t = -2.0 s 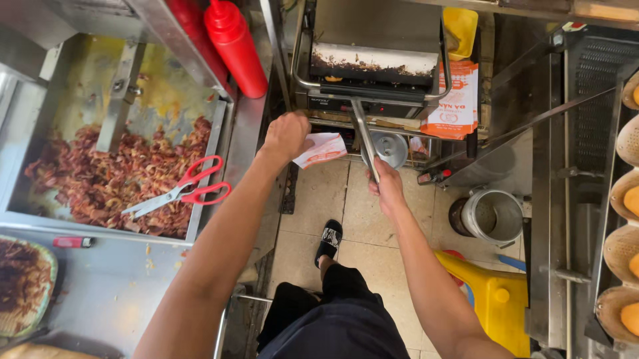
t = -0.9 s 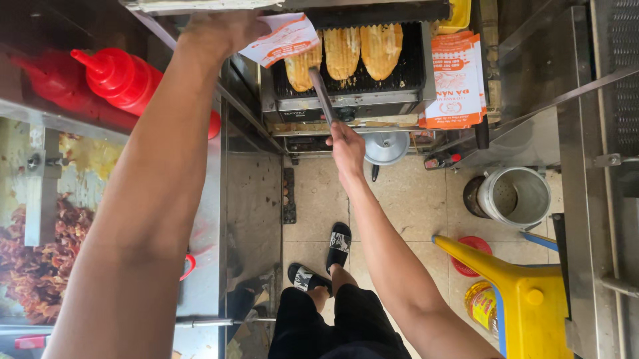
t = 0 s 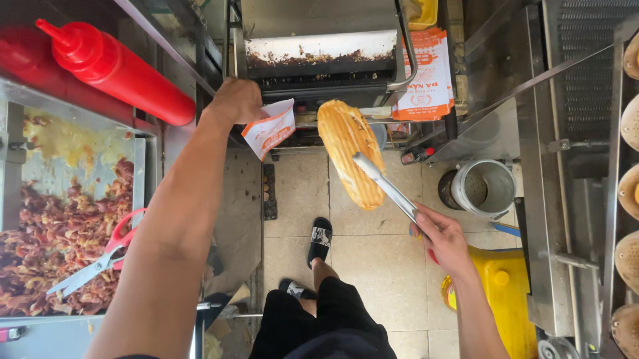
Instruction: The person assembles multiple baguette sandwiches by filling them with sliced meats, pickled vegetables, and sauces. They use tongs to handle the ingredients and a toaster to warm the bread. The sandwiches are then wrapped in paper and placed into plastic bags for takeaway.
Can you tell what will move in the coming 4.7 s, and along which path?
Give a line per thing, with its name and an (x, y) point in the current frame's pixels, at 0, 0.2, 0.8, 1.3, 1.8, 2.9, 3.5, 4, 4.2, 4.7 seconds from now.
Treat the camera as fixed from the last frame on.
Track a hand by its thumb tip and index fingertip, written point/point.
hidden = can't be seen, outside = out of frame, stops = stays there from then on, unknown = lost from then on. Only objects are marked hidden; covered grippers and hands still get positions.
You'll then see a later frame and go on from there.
metal tongs: (387, 187) (364, 204) outside outside outside (437, 73) (472, 91) (337, 150) (354, 107) (307, 123)
orange and white paper sleeve: (271, 129) (266, 145) (54, 301) (111, 305) (99, 313) hidden hidden (46, 349) stops
orange and white paper sleeve: hidden hidden hidden hidden hidden (411, 70) (413, 122) (318, 200) (306, 195) (291, 124)
toasted baguette sandwich: (350, 154) (318, 165) outside outside (141, 353) hidden hidden hidden hidden hidden
left hand: (266, 120)/(251, 113) (262, 147)/(250, 147) outside outside outside (392, 122)/(388, 122) (411, 143)/(413, 117) (303, 178)/(300, 185) (290, 172)/(281, 167) (274, 119)/(271, 115)
right hand: (417, 218)/(410, 206) (405, 237)/(394, 221) outside/(234, 356) outside outside (430, 101)/(446, 108) (427, 128)/(428, 122) (331, 170)/(336, 160) (330, 149)/(329, 147) (315, 110)/(309, 111)

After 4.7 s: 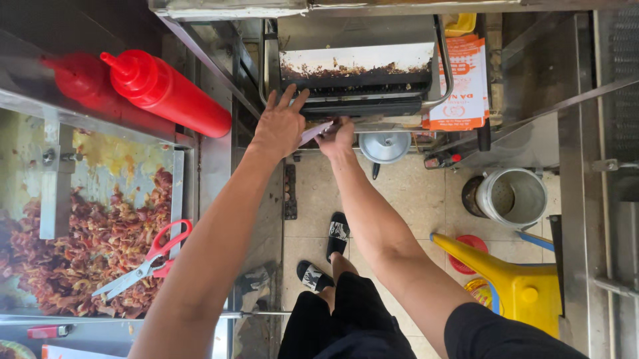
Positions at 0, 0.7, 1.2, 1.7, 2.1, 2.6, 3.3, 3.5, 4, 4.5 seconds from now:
metal tongs: (332, 128) (371, 148) (377, 98) (371, 84) (464, 216) (386, 254) outside outside outside outside
sandwich press lid: (354, 58) (341, 47) (369, 12) (376, 24) (357, 47) (381, 105) stops
orange and white paper sleeve: (316, 132) (309, 134) (320, 34) (322, 53) (347, 133) (175, 294) outside outside outside outside
toasted baguette sandwich: hidden hidden (360, 46) (366, 60) (431, 175) (313, 273) outside outside outside outside
left hand: (298, 133)/(295, 128) (299, 128)/(296, 119) (311, 36)/(300, 28) (315, 41)/(300, 27) (312, 123)/(300, 121) outside outside outside outside outside
right hand: (341, 113)/(334, 115) (358, 153)/(363, 162) (389, 121)/(381, 124) (387, 112)/(382, 109) (492, 238)/(477, 239) (421, 289)/(408, 286) outside outside outside outside/(162, 346)

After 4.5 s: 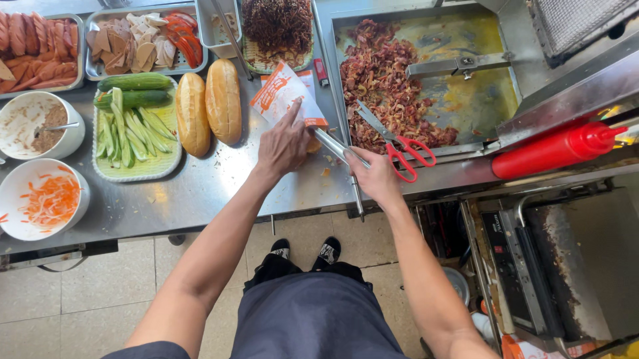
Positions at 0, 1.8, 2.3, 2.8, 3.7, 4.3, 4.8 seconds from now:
metal tongs: (337, 148) hidden hidden (343, 109) stops
orange and white paper sleeve: (287, 98) hidden hidden (239, 103) stops
clear plastic bag: hidden hidden hidden hidden (88, 197) outside (96, 134)
left hand: (305, 134)/(299, 130) outside outside outside outside/(11, 210) outside/(13, 233) (126, 188)/(129, 147)

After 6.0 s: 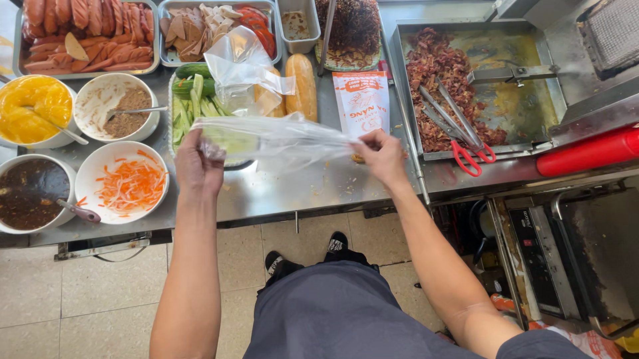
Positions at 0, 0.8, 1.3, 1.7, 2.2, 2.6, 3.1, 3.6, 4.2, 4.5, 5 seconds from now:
metal tongs: (451, 115) (451, 115) (451, 115) (451, 115) (451, 115) (451, 115) (451, 115) (451, 115) (467, 118) (501, 154) (632, 302)
orange and white paper sleeve: hidden (387, 103) (371, 101) (379, 117) (344, 206) hidden hidden hidden hidden hidden hidden
orange and white paper sleeve: (361, 103) (365, 107) (348, 114) (358, 116) (310, 195) (367, 130) (389, 100) stops
toasted baguette sandwich: (357, 155) (357, 155) (358, 152) (366, 159) (364, 242) (335, 145) hidden hidden hidden hidden hidden
clear plastic bag: (275, 140) (285, 133) (280, 138) (281, 137) (280, 127) (359, 122) (381, 109) (385, 110) (391, 105) stops
left hand: (198, 127)/(201, 124) (244, 133)/(242, 130) (242, 124)/(229, 132) (242, 127)/(225, 104) (265, 133)/(247, 73) (327, 186)/(294, 121) (394, 176)/(366, 125) (351, 155)/(356, 149) (411, 146)/(415, 152) (458, 170)/(461, 153) (603, 259)/(597, 253)
right hand: (349, 142)/(354, 136) (383, 92)/(391, 91) (360, 119)/(366, 121) (377, 123)/(366, 120) (340, 188)/(322, 188) (374, 143)/(362, 136) (385, 120)/(380, 117) (389, 120)/(385, 125) (471, 137)/(489, 130) (499, 183)/(514, 180) (594, 301)/(591, 305)

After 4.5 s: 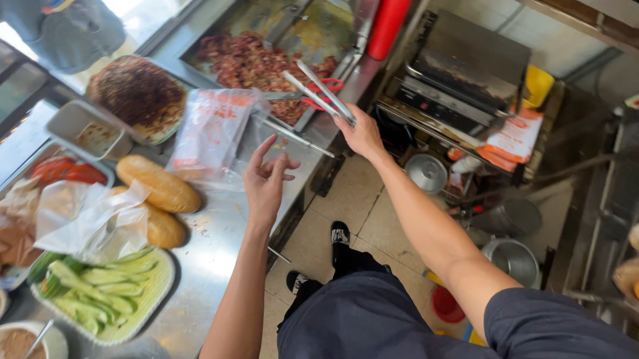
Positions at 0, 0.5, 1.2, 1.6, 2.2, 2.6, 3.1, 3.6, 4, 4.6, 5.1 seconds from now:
metal tongs: (319, 92) (495, 100) (529, 115) (548, 108) (467, 79) (378, 84) (473, 46) (494, 37) (483, 44) (505, 80) (493, 69)
sandwich press lid: (471, 62) (471, 62) (471, 62) (471, 62) (471, 62) (471, 62) (471, 62) (464, 30) (458, 36) (446, 48) (458, 40)
orange and white paper sleeve: (514, 136) (514, 136) (511, 111) (525, 111) (407, 141) (355, 147) (425, 105) (416, 83) (413, 87) stops
left hand: (285, 157)/(277, 138) (434, 112)/(430, 109) (501, 79)/(497, 69) (494, 82)/(491, 76) (404, 126)/(401, 125) (325, 122)/(331, 132) (422, 99)/(416, 96) (420, 75)/(422, 66) (416, 77)/(416, 72) (418, 78)/(417, 75) (426, 76)/(419, 78)
right hand: (336, 117)/(344, 104) (467, 127)/(469, 130) (516, 133)/(525, 141) (540, 131)/(544, 134) (427, 116)/(430, 108) (361, 110)/(363, 87) (457, 83)/(468, 74) (481, 56)/(481, 61) (477, 57)/(476, 62) (490, 99)/(485, 103) (480, 90)/(475, 93)

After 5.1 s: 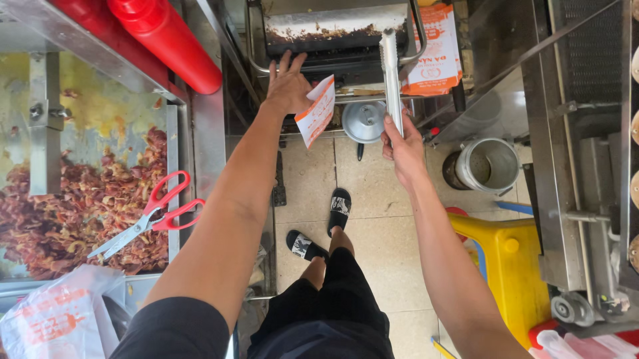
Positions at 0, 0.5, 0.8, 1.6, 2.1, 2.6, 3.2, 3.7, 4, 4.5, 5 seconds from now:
metal tongs: (391, 85) (380, 79) (377, 80) (375, 80) (382, 83) (385, 91) (378, 89) (384, 90) (393, 95) (378, 112) (375, 114)
sandwich press lid: (334, 22) (346, 18) (343, 13) (338, 10) (333, 7) (334, 4) (333, 5) (336, 10) (338, 17) stops
orange and white paper sleeve: (316, 111) (326, 116) (324, 114) (319, 114) (309, 108) (306, 102) (310, 103) (304, 102) (303, 105) (301, 102) (303, 99)
left hand: (317, 97)/(310, 99) (327, 109)/(320, 102) (324, 109)/(318, 101) (320, 106)/(316, 102) (305, 102)/(307, 96) (306, 98)/(299, 93) (309, 99)/(303, 95) (301, 102)/(300, 94) (297, 103)/(297, 93) stops
right hand: (386, 119)/(383, 118) (378, 116)/(378, 114) (375, 116)/(376, 118) (384, 115)/(375, 121) (394, 110)/(384, 111) (398, 115)/(385, 119) (393, 113)/(381, 116) (398, 115)/(386, 115) (409, 122)/(396, 123) (396, 134)/(383, 134) (392, 131)/(379, 137)

